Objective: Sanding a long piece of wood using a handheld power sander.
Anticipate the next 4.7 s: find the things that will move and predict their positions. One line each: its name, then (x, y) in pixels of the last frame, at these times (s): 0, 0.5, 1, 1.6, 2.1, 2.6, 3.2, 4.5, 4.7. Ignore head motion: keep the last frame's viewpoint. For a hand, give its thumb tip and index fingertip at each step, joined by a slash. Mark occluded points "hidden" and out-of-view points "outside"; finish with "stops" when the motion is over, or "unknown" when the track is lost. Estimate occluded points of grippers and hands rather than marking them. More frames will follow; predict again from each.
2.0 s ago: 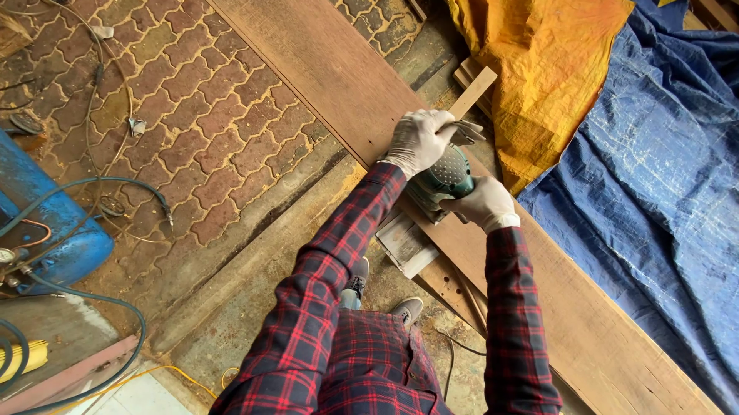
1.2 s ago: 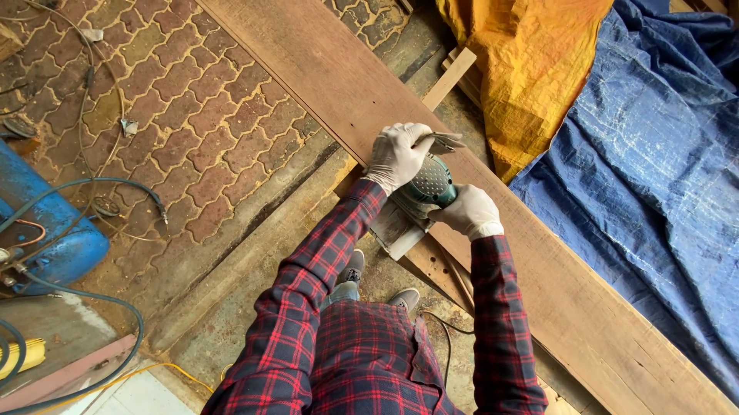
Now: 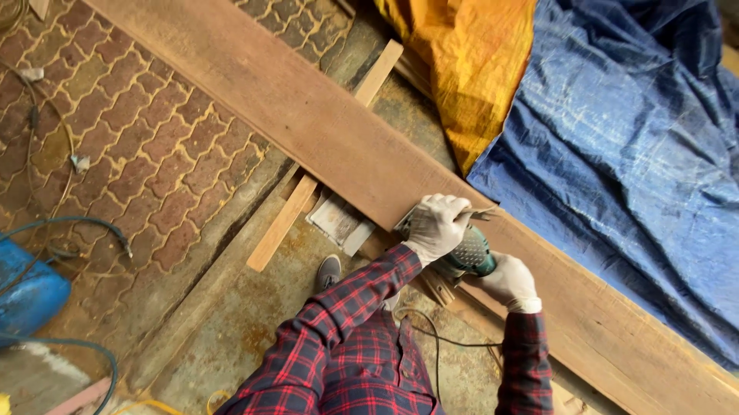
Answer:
small teal handheld power sander: (464, 250) (453, 223) (495, 260) (580, 325) (574, 325) (502, 278) (441, 239) (578, 313) (620, 338)
bunch of sandpaper sheets: (479, 214) (476, 186) (517, 223) (605, 293) (595, 295) (518, 242) (457, 201) (602, 282) (649, 310)
left hand: (471, 212)/(465, 210) (464, 182)/(459, 178) (508, 218)/(505, 215) (596, 287)/(590, 286) (586, 291)/(578, 290) (505, 239)/(500, 240) (441, 200)/(440, 195) (590, 275)/(591, 271) (639, 302)/(640, 299)
right hand: (464, 276)/(475, 265) (451, 254)/(463, 241) (493, 288)/(503, 275) (573, 342)/(581, 331) (567, 347)/(575, 334) (499, 305)/(507, 288) (454, 263)/(455, 253) (587, 336)/(582, 326) (614, 357)/(617, 348)

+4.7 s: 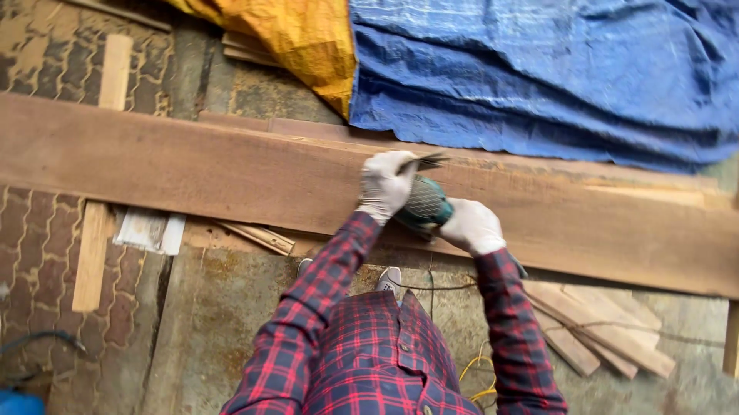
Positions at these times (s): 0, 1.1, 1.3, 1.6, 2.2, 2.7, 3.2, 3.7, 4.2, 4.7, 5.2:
small teal handheld power sander: (423, 204) (483, 188) (449, 183) (378, 170) (291, 150) (392, 153) (539, 186) (625, 212) (634, 222) (593, 232) (520, 214)
bunch of sandpaper sheets: (427, 163) (493, 143) (458, 137) (379, 122) (290, 104) (399, 108) (554, 139) (650, 168) (654, 179) (607, 189) (523, 170)
left hand: (415, 160)/(413, 157) (485, 142)/(480, 140) (449, 136)/(444, 133) (367, 121)/(366, 118) (274, 104)/(272, 100) (387, 105)/(383, 102) (541, 136)/(538, 134) (638, 165)/(633, 164) (639, 181)/(636, 180) (595, 191)/(591, 189) (513, 171)/(509, 169)
right hand: (428, 224)/(438, 214) (483, 213)/(496, 215) (450, 209)/(463, 209) (384, 198)/(397, 189) (312, 175)/(316, 165) (399, 176)/(411, 172) (538, 206)/(548, 202) (616, 238)/(625, 230) (626, 249)/(633, 239) (590, 256)/(596, 245) (522, 238)/(528, 224)

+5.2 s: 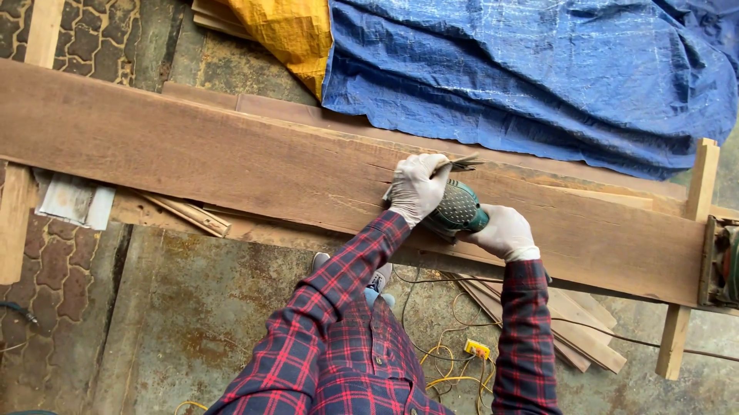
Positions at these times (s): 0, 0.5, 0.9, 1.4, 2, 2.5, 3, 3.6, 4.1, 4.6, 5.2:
small teal handheld power sander: (456, 210) (366, 192) (364, 193) (391, 203) (388, 218) (340, 221) (373, 225) (552, 246) (626, 259) (659, 255) (732, 266)
bunch of sandpaper sheets: (460, 165) (364, 146) (360, 147) (391, 158) (382, 171) (333, 174) (371, 177) (568, 200) (647, 217) (694, 214) outside
left hand: (449, 165)/(445, 163) (348, 150)/(344, 144) (344, 151)/(340, 145) (376, 159)/(373, 155) (367, 177)/(364, 174) (316, 183)/(314, 179) (355, 182)/(350, 177) (551, 200)/(550, 194) (633, 216)/(629, 213) (681, 213)/(677, 208) outside
right hand: (457, 235)/(468, 220) (396, 215)/(396, 204) (395, 217)/(393, 208) (418, 230)/(414, 218) (395, 242)/(403, 220) (354, 243)/(363, 226) (399, 245)/(401, 235) (554, 271)/(562, 256) (616, 282)/(626, 269) (647, 276)/(658, 266) (704, 288)/(715, 286)

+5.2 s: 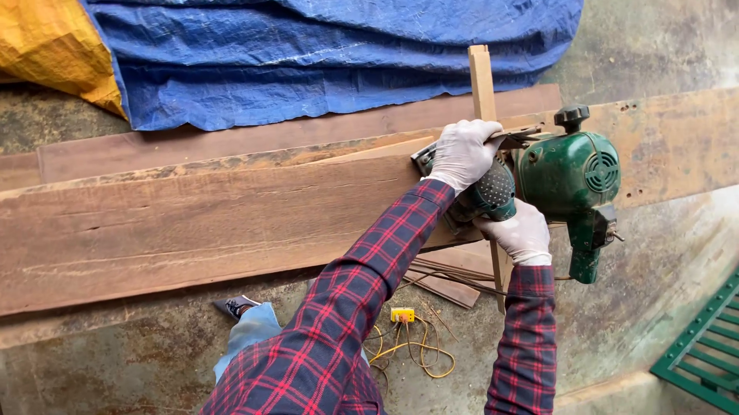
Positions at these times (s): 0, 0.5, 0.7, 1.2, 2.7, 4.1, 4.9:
small teal handheld power sander: (488, 190) (506, 183) (498, 186) (461, 197) (339, 241) (486, 181) (338, 185)
bunch of sandpaper sheets: (517, 136) (539, 129) (527, 134) (478, 143) (330, 181) (502, 115) (318, 140)
left hand: (503, 138)/(500, 132) (524, 125)/(521, 120) (515, 129)/(510, 124) (465, 141)/(460, 135) (314, 185)/(311, 177) (490, 114)/(487, 110) (307, 143)/(305, 144)
right hand: (475, 221)/(493, 212) (490, 213)/(504, 204) (484, 219)/(499, 209) (455, 226)/(472, 214) (353, 265)/(366, 251) (470, 212)/(484, 205) (353, 209)/(363, 186)

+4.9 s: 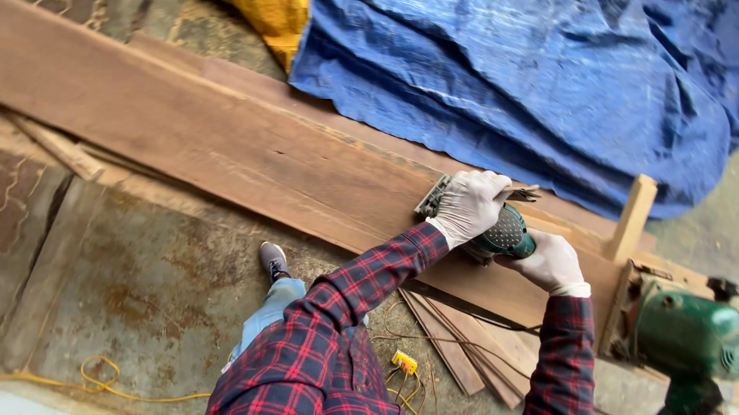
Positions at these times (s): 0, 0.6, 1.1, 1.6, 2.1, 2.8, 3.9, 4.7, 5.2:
small teal handheld power sander: (501, 233) (382, 179) (311, 137) (370, 148) (424, 200) (365, 240) (417, 256) (634, 322) (608, 297)
bunch of sandpaper sheets: (520, 193) (390, 130) (314, 84) (376, 96) (439, 156) (370, 198) (381, 190) (673, 291) (658, 255)
left hand: (508, 190)/(505, 189) (381, 126)/(377, 123) (302, 81)/(298, 78) (368, 91)/(364, 86) (432, 151)/(426, 146) (357, 196)/(353, 197) (367, 194)/(366, 189) (644, 286)/(655, 287) (640, 248)/(641, 247)
right hand: (496, 258)/(509, 243) (386, 205)/(402, 185) (316, 167)/(338, 160) (371, 176)/(390, 170) (419, 227)/(439, 230) (368, 267)/(384, 245) (418, 297)/(444, 285) (593, 335)/(605, 337) (580, 322)/(595, 316)

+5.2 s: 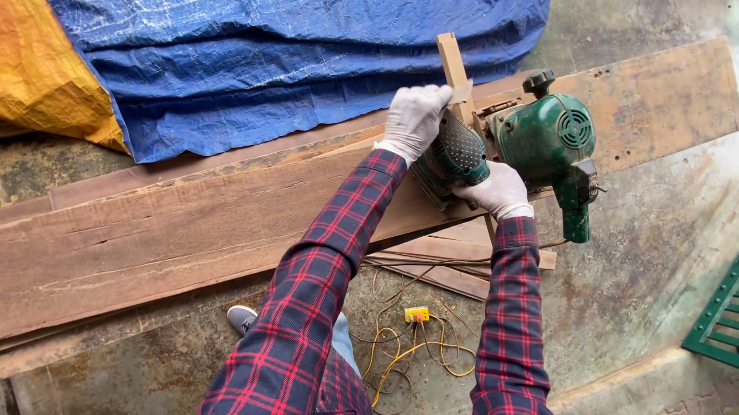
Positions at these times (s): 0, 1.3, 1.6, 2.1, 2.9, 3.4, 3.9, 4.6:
small teal handheld power sander: (456, 156) (365, 212) (353, 227) (342, 233) (348, 220) (342, 215) (427, 185) (483, 147)
bunch of sandpaper sheets: (458, 95) (361, 156) (350, 171) (335, 179) (337, 175) (338, 161) (429, 122) (491, 82)
left hand: (443, 99)/(443, 98) (350, 157)/(352, 150) (337, 175)/(338, 165) (321, 185)/(321, 176) (324, 173)/(326, 162) (321, 167)/(319, 158) (414, 124)/(414, 118) (482, 83)/(480, 79)
right hand: (454, 191)/(468, 177) (372, 243)/(387, 224) (362, 256)/(377, 239) (351, 266)/(369, 246) (357, 251)/(377, 229) (370, 235)/(373, 226) (423, 212)/(443, 203) (474, 180)/(491, 170)

